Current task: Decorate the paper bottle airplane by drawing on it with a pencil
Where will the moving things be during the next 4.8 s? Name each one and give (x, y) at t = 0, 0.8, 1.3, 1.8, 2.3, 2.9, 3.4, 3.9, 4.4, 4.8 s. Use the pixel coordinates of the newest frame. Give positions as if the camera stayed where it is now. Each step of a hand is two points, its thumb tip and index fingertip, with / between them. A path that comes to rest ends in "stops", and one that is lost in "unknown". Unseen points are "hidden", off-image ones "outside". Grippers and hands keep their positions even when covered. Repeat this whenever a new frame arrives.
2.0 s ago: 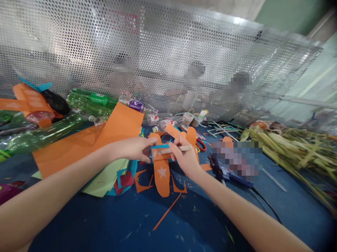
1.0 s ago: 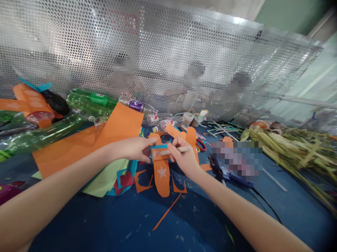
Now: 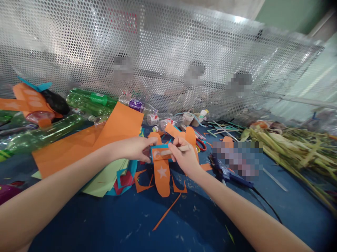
left hand: (150, 162)/(157, 148) (150, 163)/(158, 147) (149, 162)/(158, 147) (149, 162)/(157, 148) (150, 162)/(157, 149) (149, 162)/(158, 147) (149, 162)/(159, 148) (149, 157)/(160, 141) (149, 158)/(158, 148) (149, 158)/(155, 150)

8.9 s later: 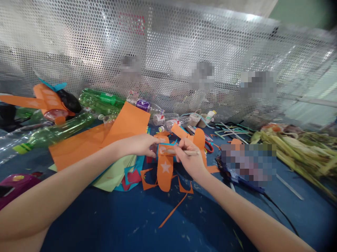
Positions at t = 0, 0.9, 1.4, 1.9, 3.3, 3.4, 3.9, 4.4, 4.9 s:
wooden pencil: (182, 153) (182, 153) (182, 152) (181, 152) (180, 153) (180, 153) (181, 153) (185, 153) (231, 127)
right hand: (175, 146)/(181, 152) (174, 146)/(181, 153) (174, 146)/(180, 152) (173, 146)/(179, 152) (173, 147)/(179, 153) (172, 147)/(178, 153) (173, 147)/(179, 153) (177, 145)/(184, 153) (228, 115)/(226, 124)

